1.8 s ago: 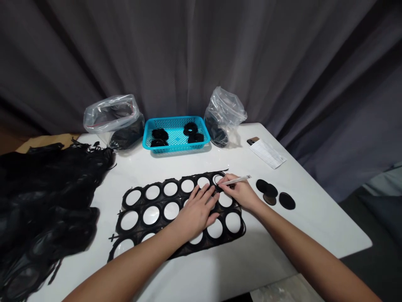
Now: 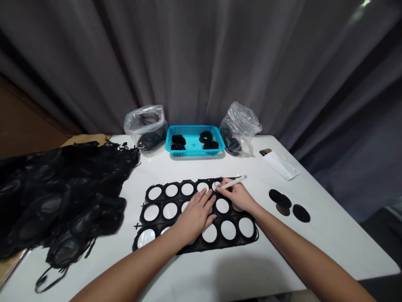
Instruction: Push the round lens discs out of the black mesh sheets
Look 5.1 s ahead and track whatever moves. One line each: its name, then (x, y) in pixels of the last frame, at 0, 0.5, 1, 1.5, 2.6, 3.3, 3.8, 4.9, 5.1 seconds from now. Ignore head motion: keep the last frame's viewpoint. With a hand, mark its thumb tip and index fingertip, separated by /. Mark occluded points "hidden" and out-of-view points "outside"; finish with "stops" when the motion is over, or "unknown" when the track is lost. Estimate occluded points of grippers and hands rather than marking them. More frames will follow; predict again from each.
white pen-like tool: (233, 182) (235, 184) (234, 187) (253, 166) (245, 186) (255, 233) (244, 261) (235, 228) (235, 224)
bunch of thin black rings: hidden hidden hidden (237, 168) (238, 181) hidden hidden hidden (210, 240)
left hand: (215, 216)/(216, 197) (216, 217)/(216, 197) (215, 216)/(217, 198) (214, 217)/(217, 201) (213, 232)/(221, 216) (216, 262)/(227, 241) (215, 262)/(227, 242) (203, 272)/(208, 248) (211, 254)/(207, 216)
right hand: (218, 186)/(223, 190) (219, 188)/(224, 192) (219, 191)/(222, 195) (238, 168)/(242, 173) (242, 185)/(241, 188) (232, 236)/(234, 239) (236, 242)/(230, 239) (219, 228)/(222, 234) (215, 232)/(219, 235)

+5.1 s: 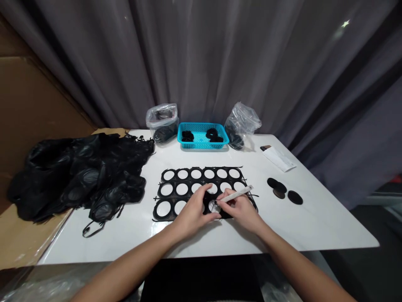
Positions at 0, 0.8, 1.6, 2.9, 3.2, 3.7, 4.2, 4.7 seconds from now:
white pen-like tool: (236, 195) (236, 202) (227, 229) (221, 206) (236, 160) (222, 170) (222, 173) (237, 151)
bunch of thin black rings: (215, 206) hidden (214, 208) (210, 188) (229, 158) (209, 171) (209, 173) (225, 148)
left hand: (216, 216)/(213, 189) (209, 231)/(212, 215) (205, 233)/(213, 217) (206, 215)/(211, 197) (207, 214)/(211, 196) (207, 197)/(208, 182) stops
right hand: (219, 200)/(222, 203) (218, 205)/(227, 210) (221, 212)/(217, 213) (215, 191)/(213, 193) (227, 161)/(230, 165) (210, 175)/(214, 178) (210, 177)/(213, 180) (226, 151)/(229, 155)

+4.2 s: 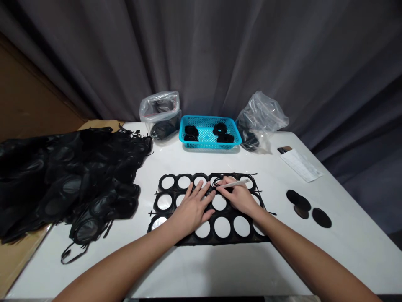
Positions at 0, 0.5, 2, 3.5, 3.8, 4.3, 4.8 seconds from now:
white pen-like tool: (233, 184) (254, 157) (246, 188) (225, 183) (222, 194) (229, 230) (215, 181)
bunch of thin black rings: (217, 182) (239, 152) (218, 194) (199, 189) (203, 200) (209, 233) (207, 176)
left hand: (212, 211)/(216, 192) (211, 210)/(215, 193) (196, 186)/(194, 173) (201, 194)/(202, 173) (205, 200)/(208, 176) (208, 229)/(211, 205) (196, 210)/(196, 192)
right hand: (218, 188)/(221, 191) (239, 157)/(242, 161) (221, 192)/(229, 194) (208, 195)/(214, 195) (205, 209)/(211, 205) (226, 248)/(225, 244) (200, 186)/(202, 188)

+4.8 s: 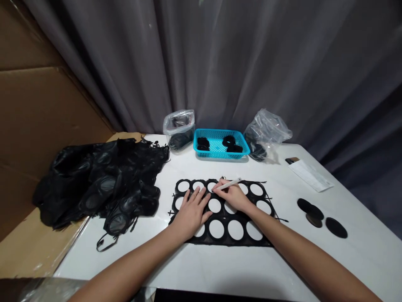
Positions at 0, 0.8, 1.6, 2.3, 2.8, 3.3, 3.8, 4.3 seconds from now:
white pen-like tool: (228, 185) (239, 161) (210, 184) (214, 182) (196, 180) (196, 185) (200, 167) (220, 176)
bunch of thin black rings: (220, 180) (234, 161) (205, 180) (205, 171) (188, 179) (188, 180) (193, 165) (197, 187)
left hand: (211, 212)/(210, 194) (212, 213)/(211, 195) (201, 215)/(198, 196) (202, 215)/(198, 197) (190, 216)/(183, 197) (190, 216)/(183, 197) (189, 215)/(184, 197) (196, 197)/(193, 180)
right hand: (215, 189)/(216, 191) (230, 164)/(232, 167) (199, 190)/(200, 193) (209, 176)/(207, 178) (185, 187)/(190, 190) (185, 192)/(186, 194) (195, 166)/(195, 167) (200, 187)/(210, 188)

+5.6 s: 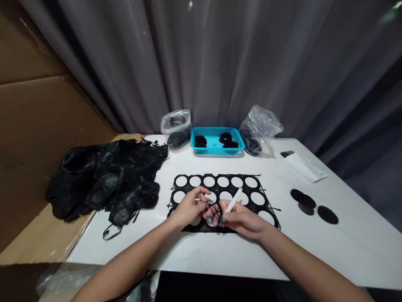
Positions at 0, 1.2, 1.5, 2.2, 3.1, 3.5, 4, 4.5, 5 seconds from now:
white pen-like tool: (233, 201) (227, 197) (226, 182) (209, 194) (210, 205) (212, 171) (194, 193) (194, 195) (194, 179)
bunch of thin black rings: (215, 211) (217, 191) (220, 172) (196, 198) (195, 201) (207, 168) (182, 200) (180, 202) (186, 176)
left hand: (208, 204)/(210, 195) (207, 224)/(211, 207) (207, 224)/(211, 207) (195, 227)/(195, 208) (194, 228)/(195, 209) (194, 227)/(195, 210) (187, 230)/(185, 214) stops
right hand: (224, 216)/(229, 214) (213, 203)/(216, 206) (223, 179)/(221, 181) (197, 202)/(203, 205) (197, 208)/(198, 209) (206, 172)/(207, 175) (180, 202)/(189, 204) (181, 204)/(185, 207) (190, 178)/(190, 180)

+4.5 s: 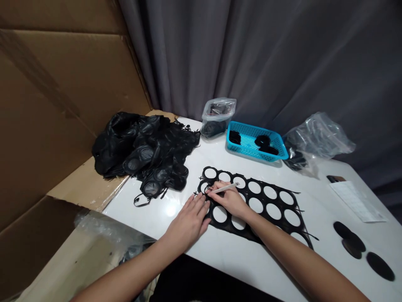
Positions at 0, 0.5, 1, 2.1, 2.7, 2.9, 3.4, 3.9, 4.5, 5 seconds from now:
white pen-like tool: (225, 188) (227, 172) (226, 204) (244, 192) (243, 222) (240, 239) (273, 206) (265, 229) (299, 191) (304, 219)
bunch of thin black rings: (209, 190) (219, 166) (207, 207) (228, 192) (222, 214) (223, 215) (251, 199) (241, 218) (285, 181) (275, 225)
left hand: (209, 219)/(210, 202) (208, 217)/(210, 202) (201, 236)/(203, 220) (204, 237)/(208, 221) (218, 244)/(221, 225) (218, 243)/(222, 227) (222, 242)/(227, 226) (231, 247)/(238, 230) (228, 244)/(238, 231) (278, 251)/(287, 207)
right hand: (210, 192)/(212, 196) (223, 169)/(221, 171) (208, 209)/(216, 215) (230, 191)/(236, 198) (224, 222)/(230, 229) (226, 231)/(226, 232) (252, 201)/(258, 209) (244, 226)/(250, 233) (280, 188)/(284, 194) (286, 232)/(282, 227)

